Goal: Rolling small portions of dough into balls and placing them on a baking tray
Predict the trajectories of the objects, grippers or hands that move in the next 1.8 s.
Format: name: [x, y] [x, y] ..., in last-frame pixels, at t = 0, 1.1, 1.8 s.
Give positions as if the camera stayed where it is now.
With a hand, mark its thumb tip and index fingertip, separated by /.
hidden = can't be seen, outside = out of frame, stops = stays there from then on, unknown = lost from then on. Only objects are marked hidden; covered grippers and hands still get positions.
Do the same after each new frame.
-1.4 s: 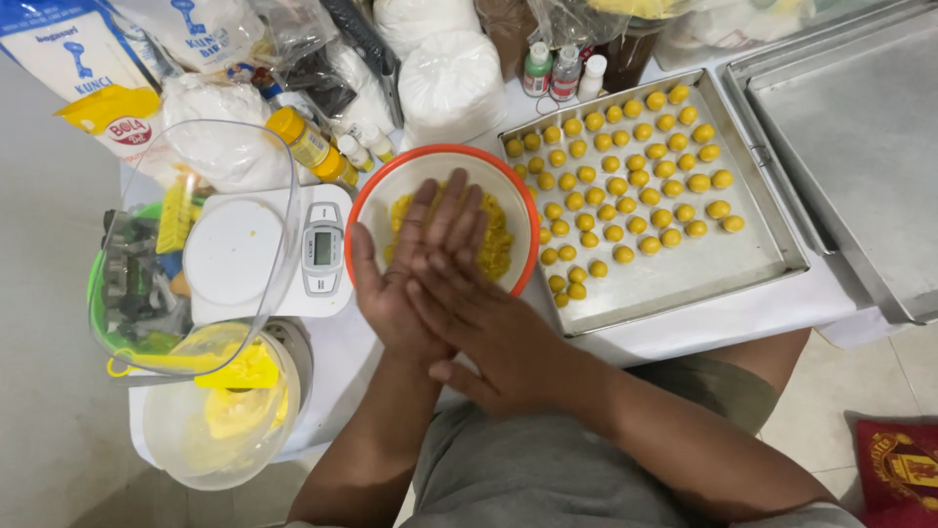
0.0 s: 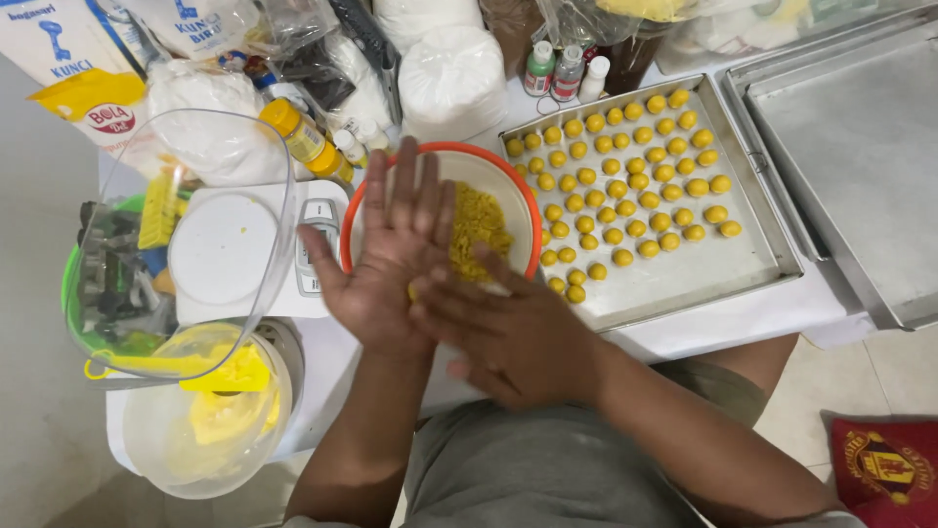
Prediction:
small yellow dough ball: [415, 292] [439, 286] [446, 262]
left hand: [313, 227]/[389, 157] [353, 224]/[438, 167] [349, 216]/[416, 155]
right hand: [447, 361]/[417, 300] [459, 317]/[433, 271] [473, 288]/[456, 235]

